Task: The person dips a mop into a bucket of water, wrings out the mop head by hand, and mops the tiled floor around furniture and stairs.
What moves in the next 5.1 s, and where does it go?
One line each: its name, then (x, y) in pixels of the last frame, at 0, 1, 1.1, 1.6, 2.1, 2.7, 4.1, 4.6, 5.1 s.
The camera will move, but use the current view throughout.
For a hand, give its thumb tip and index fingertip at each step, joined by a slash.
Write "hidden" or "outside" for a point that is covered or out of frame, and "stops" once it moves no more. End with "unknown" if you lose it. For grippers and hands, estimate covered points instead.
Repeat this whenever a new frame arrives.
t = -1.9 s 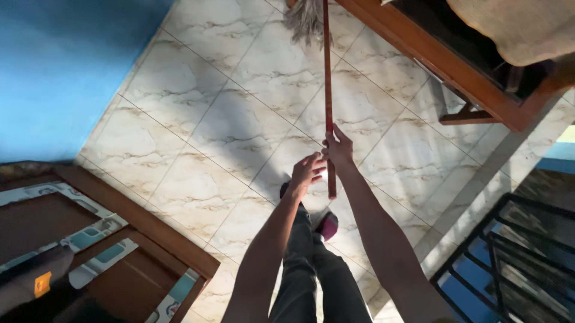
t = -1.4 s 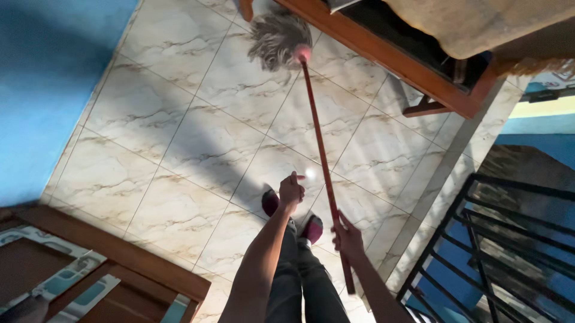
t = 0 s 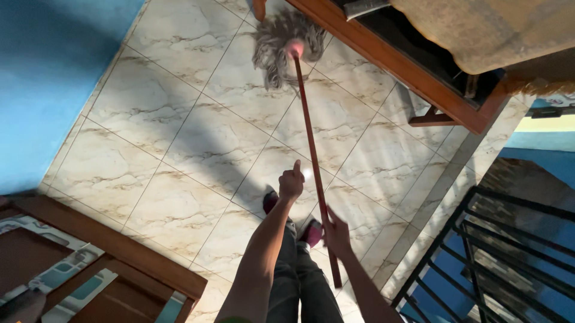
string mop with red handle: (309, 130) (325, 165) (338, 162) (333, 154) (270, 216) (271, 156) (264, 164) (270, 124) (242, 165)
left hand: (299, 162)/(303, 181) (344, 220)/(337, 214) (350, 210)/(345, 207) (349, 191)/(337, 191) (322, 239)/(314, 233) (297, 196)/(287, 188) (288, 189)/(289, 192) (300, 145)/(289, 147) (286, 166)/(276, 168)
right hand: (323, 218)/(327, 206) (345, 250)/(347, 234) (350, 242)/(353, 228) (346, 231)/(348, 214) (332, 270)/(325, 253) (297, 219)/(292, 209) (307, 233)/(307, 217) (303, 194)/(310, 187) (319, 203)/(315, 192)

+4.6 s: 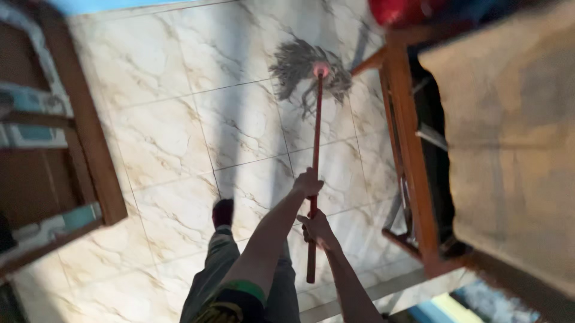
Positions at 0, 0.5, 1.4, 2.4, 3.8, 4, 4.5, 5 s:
string mop with red handle: (316, 148) (273, 158) (189, 188) (104, 103) (194, 250) (205, 257) (197, 243) (194, 195)
left hand: (321, 181)/(309, 174) (303, 187)/(290, 181) (238, 188)/(227, 194) (151, 120)/(144, 119) (247, 244)/(232, 246) (257, 249)/(241, 252) (248, 253)/(229, 246) (244, 211)/(225, 203)
right hand: (299, 217)/(309, 217) (307, 234)/(312, 224) (251, 224)/(252, 214) (138, 141)/(144, 129) (254, 284)/(249, 273) (264, 291)/(258, 276) (257, 291)/(252, 276) (237, 249)/(237, 236)

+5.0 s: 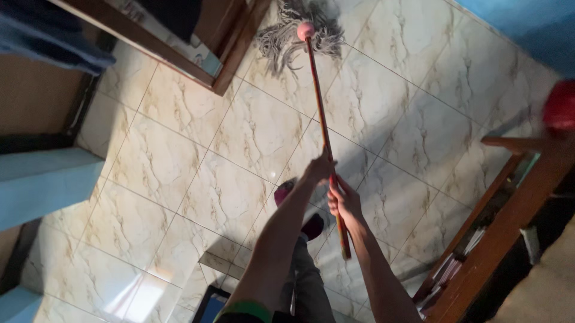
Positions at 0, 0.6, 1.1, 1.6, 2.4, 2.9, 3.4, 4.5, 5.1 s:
string mop with red handle: (322, 115) (380, 186) (342, 146) (392, 178) (435, 191) (394, 186) (355, 150) (308, 174) (341, 97)
left hand: (337, 162)/(324, 144) (370, 240)/(368, 209) (352, 185)/(338, 166) (379, 218)/(377, 200) (383, 249)/(390, 238) (344, 232)/(343, 227) (316, 210)/(315, 202) (301, 204)/(299, 195) (317, 137)/(330, 129)
right hand: (331, 183)/(332, 174) (352, 260)/(357, 263) (347, 217)/(348, 216) (373, 240)/(370, 236) (408, 241)/(400, 242) (353, 251)/(360, 241) (313, 217)/(324, 206) (265, 273)/(281, 249) (305, 168)/(315, 158)

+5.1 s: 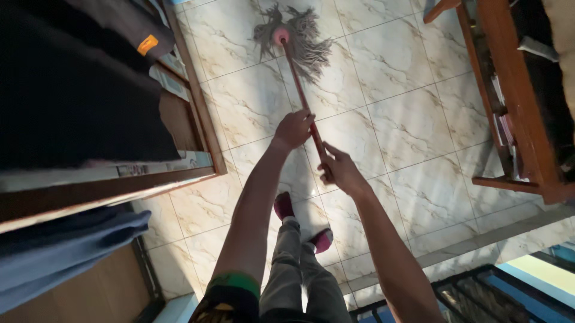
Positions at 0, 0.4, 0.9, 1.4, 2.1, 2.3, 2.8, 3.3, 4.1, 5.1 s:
string mop with red handle: (301, 92) (305, 146) (299, 82) (317, 142) (336, 89) (336, 128) (379, 111) (435, 114) (468, 93) (466, 123)
left hand: (312, 131)/(315, 118) (306, 177)/(317, 158) (311, 148)/(313, 130) (318, 175)/(326, 161) (331, 141)/(338, 126) (333, 163)/(345, 147) (359, 150)/(371, 134) (396, 149)/(399, 151) (410, 161)/(407, 155) (412, 161)/(408, 155)
right hand: (324, 156)/(324, 144) (325, 234)/(325, 212) (318, 162)/(321, 151) (330, 245)/(333, 226) (339, 172)/(343, 162) (343, 216)/(343, 206) (363, 184)/(367, 175) (388, 173)/(392, 169) (437, 153)/(436, 152) (402, 172)/(393, 177)

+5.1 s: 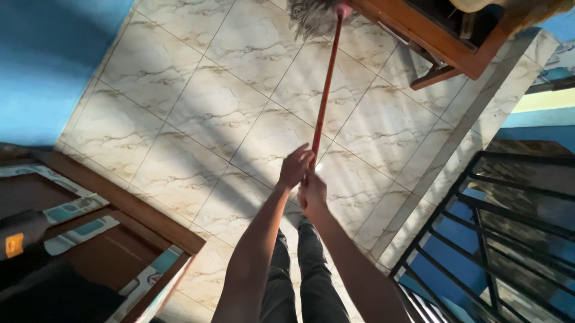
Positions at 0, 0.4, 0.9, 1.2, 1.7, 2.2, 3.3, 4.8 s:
string mop with red handle: (327, 85) (316, 131) (346, 112) (345, 157) (375, 135) (383, 137) (270, 135) (394, 152)
left hand: (310, 154)/(307, 145) (309, 171)/(307, 166) (321, 163)/(318, 166) (316, 190)/(309, 198) (324, 192)/(326, 192) (329, 191)/(327, 185) (292, 184)/(283, 171) (370, 205)/(368, 201)
right hand: (309, 170)/(304, 180) (288, 225)/(285, 232) (312, 188)/(308, 198) (303, 236)/(296, 244) (333, 202)/(326, 210) (342, 208)/(336, 215) (285, 231)/(288, 234) (367, 233)/(370, 221)

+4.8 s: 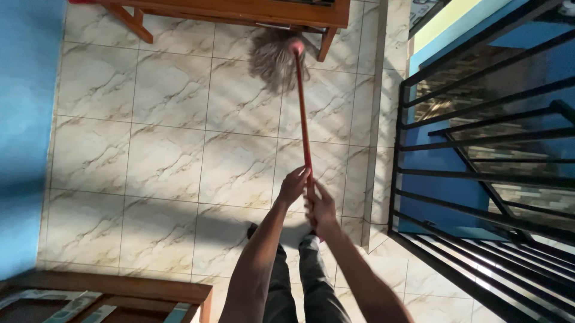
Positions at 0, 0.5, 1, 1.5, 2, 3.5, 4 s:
string mop with red handle: (303, 115) (323, 133) (322, 118) (341, 154) (358, 132) (390, 98) (363, 154)
left hand: (309, 170)/(310, 168) (323, 192)/(318, 186) (332, 183)/(320, 168) (351, 215)/(339, 197) (360, 194)/(353, 179) (365, 180)/(366, 177) (365, 200)/(362, 191)
right hand: (312, 194)/(314, 183) (344, 228)/(344, 218) (331, 201)/(331, 191) (371, 256)/(368, 242) (364, 228)/(363, 216) (387, 175)/(382, 169) (370, 253)/(368, 243)

